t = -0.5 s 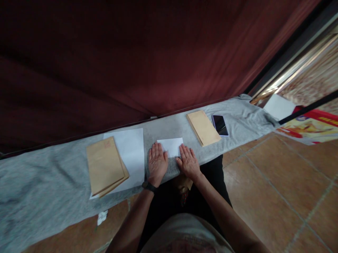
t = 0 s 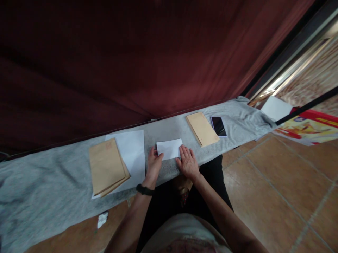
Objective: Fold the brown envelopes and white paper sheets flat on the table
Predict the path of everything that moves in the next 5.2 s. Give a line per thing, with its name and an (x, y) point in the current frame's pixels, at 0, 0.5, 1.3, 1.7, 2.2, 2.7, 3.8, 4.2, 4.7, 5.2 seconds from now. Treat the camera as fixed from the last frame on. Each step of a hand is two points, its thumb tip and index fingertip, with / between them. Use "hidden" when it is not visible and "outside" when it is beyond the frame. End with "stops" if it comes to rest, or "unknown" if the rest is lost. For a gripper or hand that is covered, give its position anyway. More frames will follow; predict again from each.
folded white paper: (170, 149) (177, 141) (172, 151) stops
left hand: (162, 153)/(156, 145) (163, 147)/(164, 143) (160, 156)/(158, 145) (180, 157)/(177, 148) (169, 157)/(164, 147) (166, 158)/(163, 148) (180, 151)/(176, 142) (170, 153)/(164, 144) stops
right hand: (177, 159)/(179, 148) (180, 148)/(174, 147) (175, 161)/(173, 151) (175, 163)/(173, 151) (179, 158)/(181, 148) (167, 154)/(166, 147) (179, 152)/(178, 143) stops

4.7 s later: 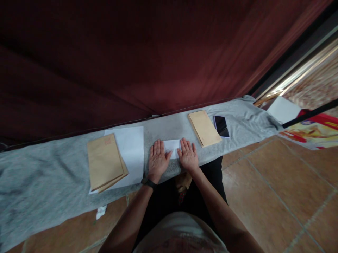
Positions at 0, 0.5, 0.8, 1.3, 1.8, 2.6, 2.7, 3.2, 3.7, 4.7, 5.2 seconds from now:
left hand: (170, 152)/(162, 142) (170, 153)/(163, 142) (170, 153)/(163, 143) (168, 154)/(166, 144) (177, 159)/(173, 148) (176, 162)/(173, 151) (176, 161)/(173, 151) (168, 155)/(164, 145) (163, 151)/(158, 143) unknown
right hand: (179, 150)/(180, 141) (179, 150)/(181, 141) (179, 151)/(181, 142) (179, 152)/(181, 142) (179, 153)/(181, 143) (179, 154)/(180, 143) (176, 156)/(176, 145) (175, 158)/(174, 148) (182, 154)/(183, 144) (184, 152)/(185, 143) (173, 155)/(174, 145)

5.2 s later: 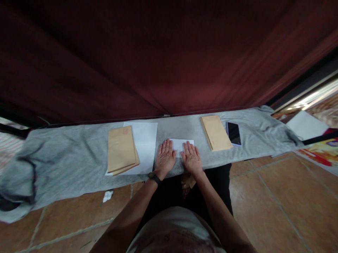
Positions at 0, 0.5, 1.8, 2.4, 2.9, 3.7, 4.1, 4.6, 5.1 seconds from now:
left hand: (175, 152)/(171, 142) (184, 155)/(180, 144) (181, 157)/(180, 144) (175, 144)/(178, 143) (172, 150)/(171, 150) (170, 152)/(171, 152) (170, 152)/(170, 152) (183, 151)/(183, 148) (178, 152)/(174, 138)
right hand: (182, 154)/(184, 144) (187, 153)/(189, 144) (188, 149)/(190, 155) (191, 149)/(189, 151) (193, 146)/(192, 146) (180, 156)/(185, 146) (191, 155)/(195, 147) (186, 153)/(185, 144) (193, 150)/(194, 151)

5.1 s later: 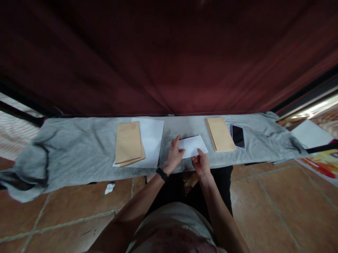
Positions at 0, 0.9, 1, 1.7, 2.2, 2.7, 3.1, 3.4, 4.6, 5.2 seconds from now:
brown envelope: (128, 142) (128, 142) (128, 142) (148, 144) (163, 146) (167, 149) (169, 151) (168, 154) (169, 154) (152, 147)
left hand: (183, 150)/(180, 136) (140, 149)/(126, 142) (138, 150)/(123, 143) unknown
right hand: (198, 148)/(199, 150) (199, 153)/(199, 148) (199, 154)/(199, 148) (199, 153)/(199, 148) (181, 154)/(178, 153) (182, 157)/(181, 156) (186, 157)/(184, 155) (187, 159)/(184, 158) (196, 154)/(195, 151) (178, 153)/(178, 144)

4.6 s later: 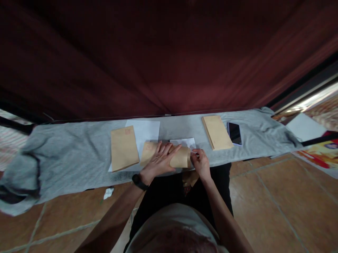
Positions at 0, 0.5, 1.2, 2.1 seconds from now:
brown envelope: (166, 155) (149, 149) stops
left hand: (175, 168)/(180, 146) (158, 159)/(160, 137) (158, 161)/(159, 138) (157, 159)/(157, 136)
right hand: (194, 154)/(192, 151) (175, 153)/(175, 145) (190, 151)/(195, 142) (181, 151)/(184, 141)

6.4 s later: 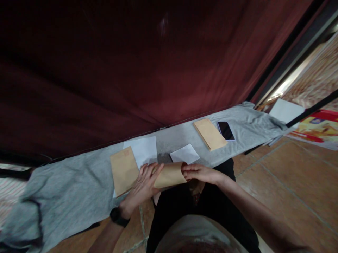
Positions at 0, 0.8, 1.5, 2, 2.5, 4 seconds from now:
folded white paper: (184, 155) (185, 153) (192, 157) (189, 159) (186, 156) hidden
brown envelope: (163, 176) (159, 172) (160, 171) (162, 171) (167, 167) (177, 146)
left hand: (157, 184)/(163, 165) (158, 183)/(157, 161) (161, 182)/(158, 160) (163, 182)/(160, 160) (170, 178)/(165, 158) (180, 159)/(180, 159)
right hand: (186, 167)/(181, 166) (195, 152)/(195, 152) (204, 156)/(202, 157) (198, 157)/(197, 160) (187, 162)/(188, 168) (190, 155)/(191, 159)

